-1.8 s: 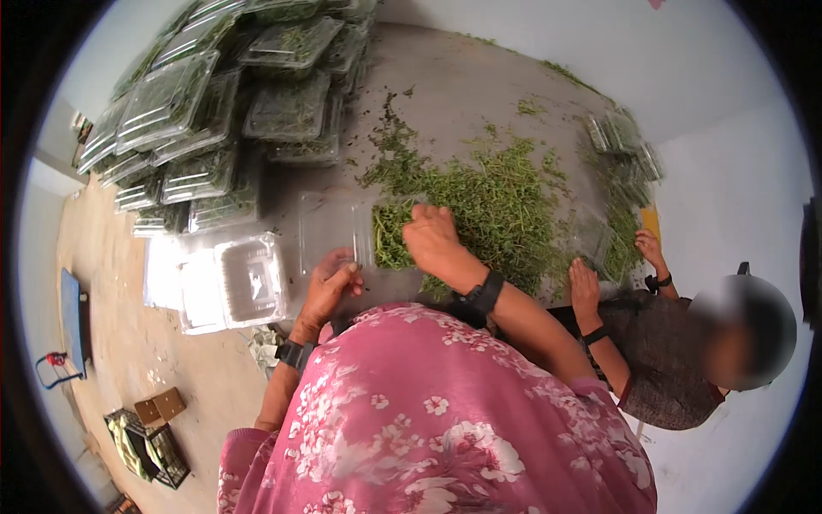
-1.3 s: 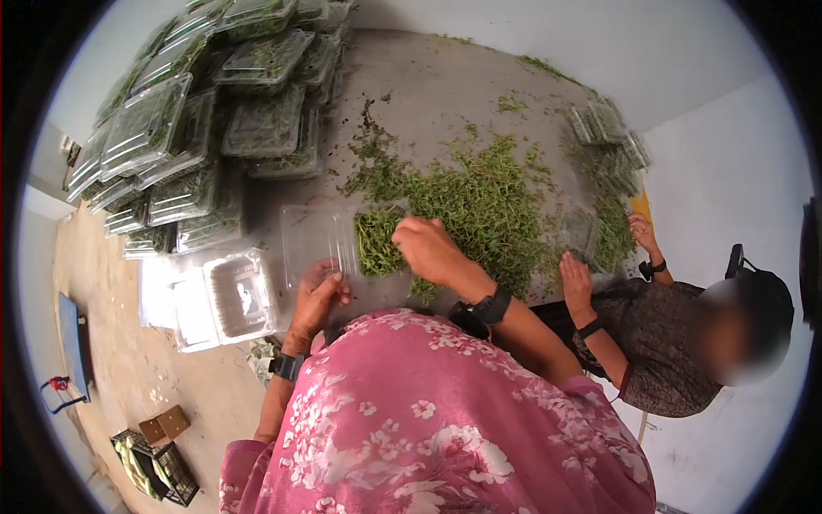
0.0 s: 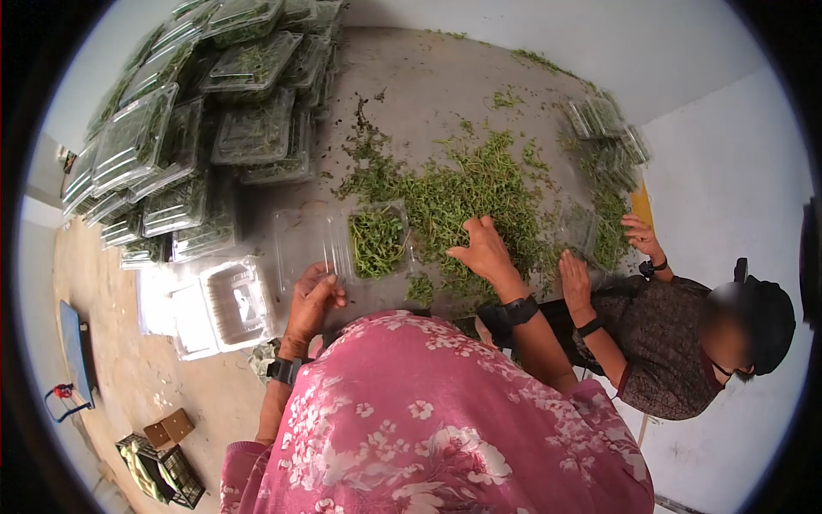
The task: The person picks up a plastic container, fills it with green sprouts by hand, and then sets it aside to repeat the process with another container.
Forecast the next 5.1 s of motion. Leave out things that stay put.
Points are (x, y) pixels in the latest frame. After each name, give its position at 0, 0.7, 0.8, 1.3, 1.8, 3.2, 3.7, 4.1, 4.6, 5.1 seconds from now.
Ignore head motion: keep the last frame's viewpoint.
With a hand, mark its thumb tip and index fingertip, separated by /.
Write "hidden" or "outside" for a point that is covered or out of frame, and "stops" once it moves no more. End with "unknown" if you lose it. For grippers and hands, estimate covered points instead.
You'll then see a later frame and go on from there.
bunch of green sprouts: (473, 242) (482, 235) (481, 235) (476, 258) (487, 244) (371, 243) (374, 244) (364, 244) (374, 241) (374, 241)
right hand: (457, 248)/(467, 227) (479, 239)/(482, 229) (477, 239)/(481, 229) (451, 267)/(476, 233) (478, 243)/(487, 232) (381, 255)/(377, 239) (391, 253)/(391, 258) (380, 251)/(378, 256) (405, 234)/(400, 225) (417, 243)/(414, 234)

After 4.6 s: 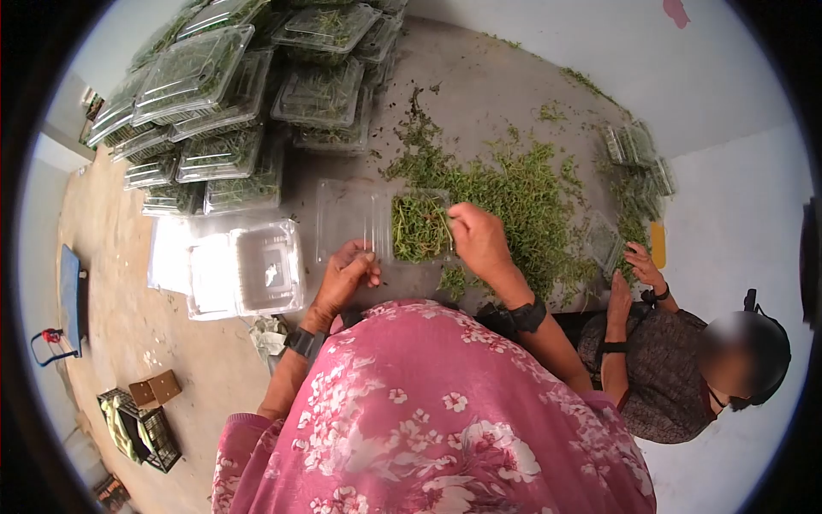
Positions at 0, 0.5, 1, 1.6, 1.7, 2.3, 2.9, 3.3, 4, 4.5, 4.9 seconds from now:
right hand: (455, 223)/(452, 214) (458, 235)/(456, 226) (457, 227)/(440, 212) (444, 228)/(438, 225) (445, 229)/(440, 225) (440, 230)/(436, 226) (518, 188)/(540, 164) (525, 195)/(532, 188) (537, 221)/(534, 216) (510, 236)/(519, 236) (524, 235)/(525, 238)

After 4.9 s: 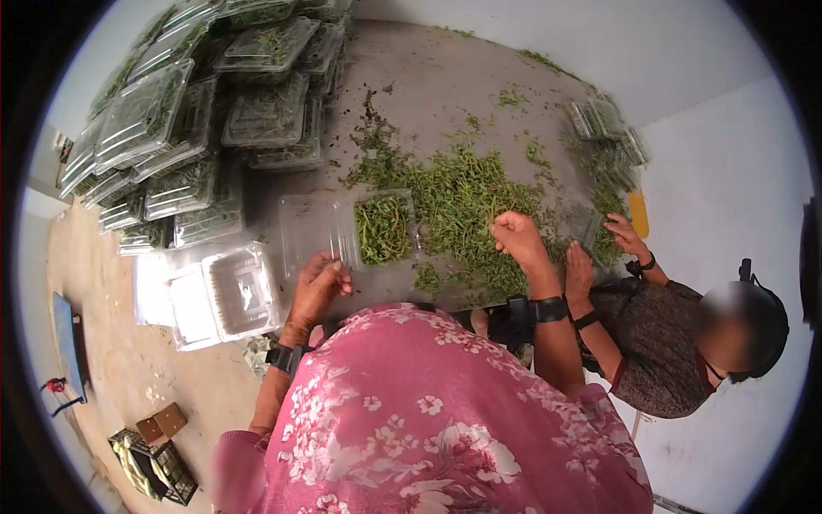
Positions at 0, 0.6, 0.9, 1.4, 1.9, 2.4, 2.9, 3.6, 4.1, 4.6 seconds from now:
bunch of green sprouts: (493, 230) (493, 224) (481, 228) (494, 220) (413, 198) (368, 226) (358, 226) (352, 225) stops
right hand: (491, 225)/(493, 227) (485, 234)/(496, 226) (474, 234)/(481, 225) (494, 218)/(499, 220) (418, 205)/(423, 209) (388, 229)/(388, 209) (371, 215)/(374, 210) (369, 233)/(367, 214) (369, 233)/(367, 210) (369, 240)/(367, 216)

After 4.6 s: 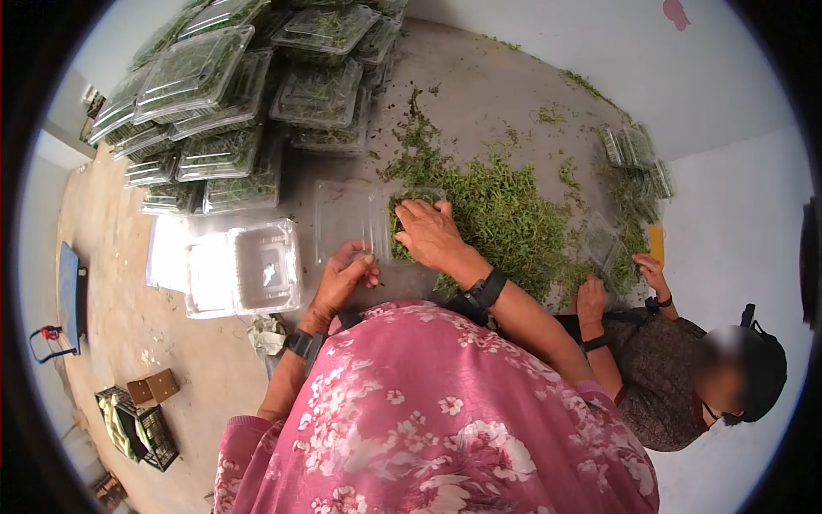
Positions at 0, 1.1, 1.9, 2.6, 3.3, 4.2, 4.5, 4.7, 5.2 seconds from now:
right hand: (402, 235)/(403, 211) (420, 247)/(415, 239) (398, 201)/(401, 198) (419, 244)/(411, 237) (393, 212)/(386, 208) (411, 237)/(399, 218) (410, 237)/(399, 216) (420, 237)/(413, 220) (470, 223)/(468, 209)

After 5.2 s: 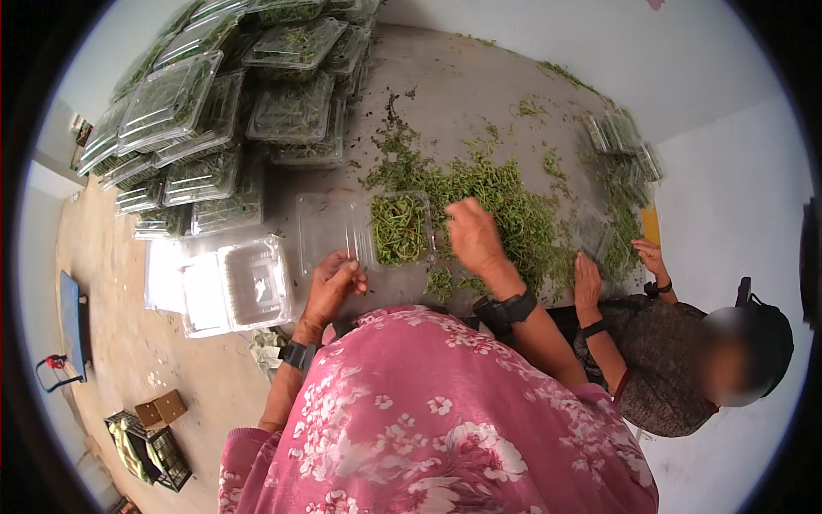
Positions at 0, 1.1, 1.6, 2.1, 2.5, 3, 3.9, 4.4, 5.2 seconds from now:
bunch of green sprouts: hidden (518, 224) (513, 242) (490, 236) (518, 228) (493, 203) (508, 205) (500, 221) (408, 216)
right hand: (453, 224)/(450, 210) (524, 218)/(522, 215) (518, 243)/(532, 246) (493, 244)/(493, 230) (521, 227)/(529, 231) (494, 205)/(498, 199) (509, 203)/(521, 195) (500, 217)/(513, 206) (407, 220)/(418, 209)

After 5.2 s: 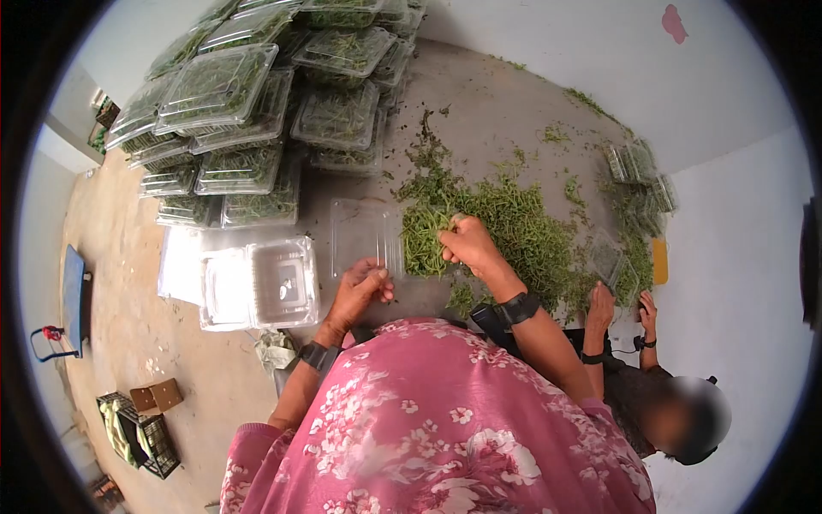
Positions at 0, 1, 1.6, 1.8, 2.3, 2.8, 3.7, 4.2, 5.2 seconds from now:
bunch of green sprouts: (435, 231) (428, 235) (417, 232) (417, 242) stops
right hand: (439, 235)/(448, 225) (447, 231)/(443, 225) (434, 233)/(419, 209) (427, 240)/(415, 220) (442, 225)/(425, 211) (446, 257)/(444, 249) (427, 248)/(435, 237) (426, 234)/(438, 227) (419, 222)/(419, 218)

